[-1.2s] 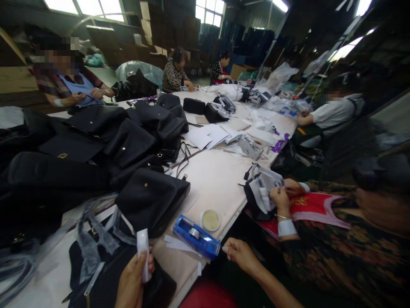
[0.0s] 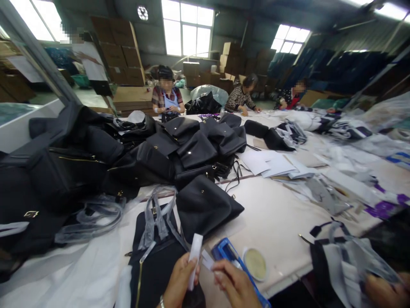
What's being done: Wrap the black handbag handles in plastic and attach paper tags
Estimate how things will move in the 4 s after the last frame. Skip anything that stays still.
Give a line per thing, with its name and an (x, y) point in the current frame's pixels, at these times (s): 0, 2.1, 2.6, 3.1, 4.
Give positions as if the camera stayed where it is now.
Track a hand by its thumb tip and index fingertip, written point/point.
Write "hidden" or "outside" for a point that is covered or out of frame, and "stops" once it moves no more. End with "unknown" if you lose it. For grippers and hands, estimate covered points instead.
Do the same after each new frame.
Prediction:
black handbag with plastic-wrapped straps: (155, 267) (155, 267) (156, 237) (155, 233) (147, 263)
white paper tag: (195, 259) hidden hidden hidden (171, 274)
right hand: (213, 267)/(206, 270) (162, 217)/(157, 217) (151, 213)/(157, 196) (150, 217)/(149, 204) (165, 216)/(156, 222)

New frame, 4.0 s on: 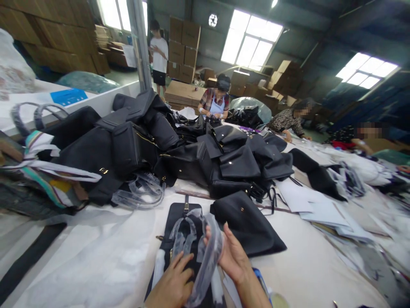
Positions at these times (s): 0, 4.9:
black handbag with plastic-wrapped straps: (183, 257) (302, 248)
black handbag with gold zipper: (186, 165) (181, 247)
left hand: (188, 284)/(198, 288) (146, 238)/(163, 234)

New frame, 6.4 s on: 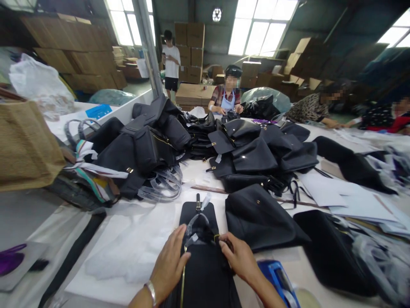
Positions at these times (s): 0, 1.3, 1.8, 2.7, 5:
black handbag with gold zipper: (202, 265) (204, 230) (200, 226) (197, 210) (199, 278)
right hand: (223, 243)/(219, 242) (213, 211)/(210, 204) (222, 198)/(219, 200) (225, 181)/(223, 182) (242, 271)/(231, 273)

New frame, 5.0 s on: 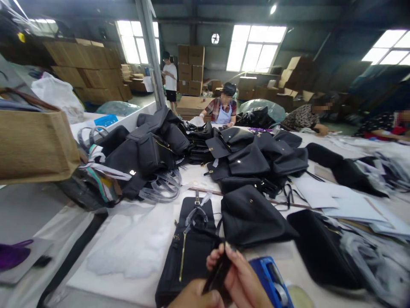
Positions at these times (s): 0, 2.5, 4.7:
black handbag with gold zipper: (192, 255) (199, 271) (197, 265)
right hand: (228, 249)/(220, 252) (222, 290)/(220, 284) (198, 258)/(203, 262)

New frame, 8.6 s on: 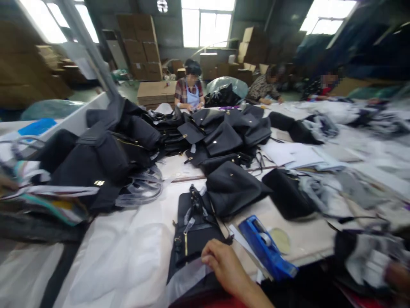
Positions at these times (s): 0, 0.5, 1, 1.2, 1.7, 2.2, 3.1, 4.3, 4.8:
clear plastic sleeve: (187, 278) (231, 272) (218, 246) (215, 248) (201, 274) (189, 299) (166, 276) (162, 267) (166, 265)
right hand: (208, 258)/(205, 263) (252, 247)/(245, 245) (302, 248)/(283, 236) (280, 231)/(279, 233) (217, 250)/(222, 258) (199, 282)/(205, 288) (192, 250)/(189, 247) (190, 256)/(190, 262) (191, 257)/(191, 263)

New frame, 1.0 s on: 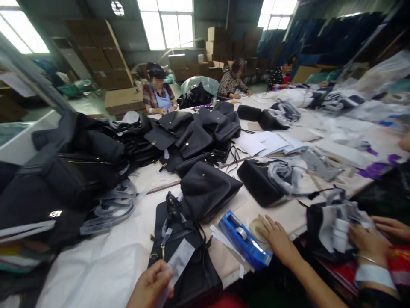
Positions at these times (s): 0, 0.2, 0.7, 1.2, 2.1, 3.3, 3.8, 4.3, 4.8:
black handbag with gold zipper: (183, 252) (183, 252) (183, 252) (183, 252) (178, 253) (172, 253) stops
clear plastic sleeve: (179, 261) (174, 265) (160, 299) outside outside (124, 302) (128, 298) (133, 306) (136, 300)
right hand: (271, 234)/(255, 226) (245, 225)/(245, 227) (178, 265)/(185, 272) (161, 307)/outside (161, 269)/(158, 266) (153, 279)/(154, 286) (154, 280)/(156, 287) outside/(134, 289) (147, 289)/(145, 290)

